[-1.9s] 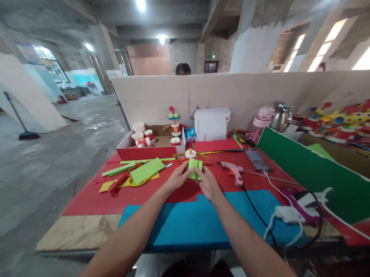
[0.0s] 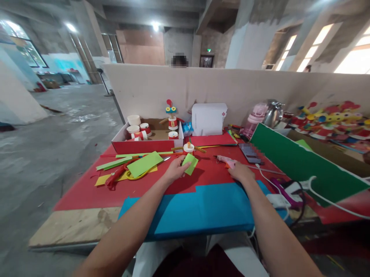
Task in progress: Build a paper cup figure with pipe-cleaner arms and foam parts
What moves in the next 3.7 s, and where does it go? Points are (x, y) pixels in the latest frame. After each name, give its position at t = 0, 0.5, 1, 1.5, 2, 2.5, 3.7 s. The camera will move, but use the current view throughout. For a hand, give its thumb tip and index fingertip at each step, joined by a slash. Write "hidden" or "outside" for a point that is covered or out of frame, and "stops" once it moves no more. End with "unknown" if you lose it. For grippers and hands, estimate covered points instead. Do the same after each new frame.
pink hot glue gun: (228, 162) (229, 163) (218, 164) (214, 163) stops
right hand: (227, 168)/(228, 164) (231, 165)/(230, 173) (219, 171)/(219, 164) (215, 171)/(216, 164) stops

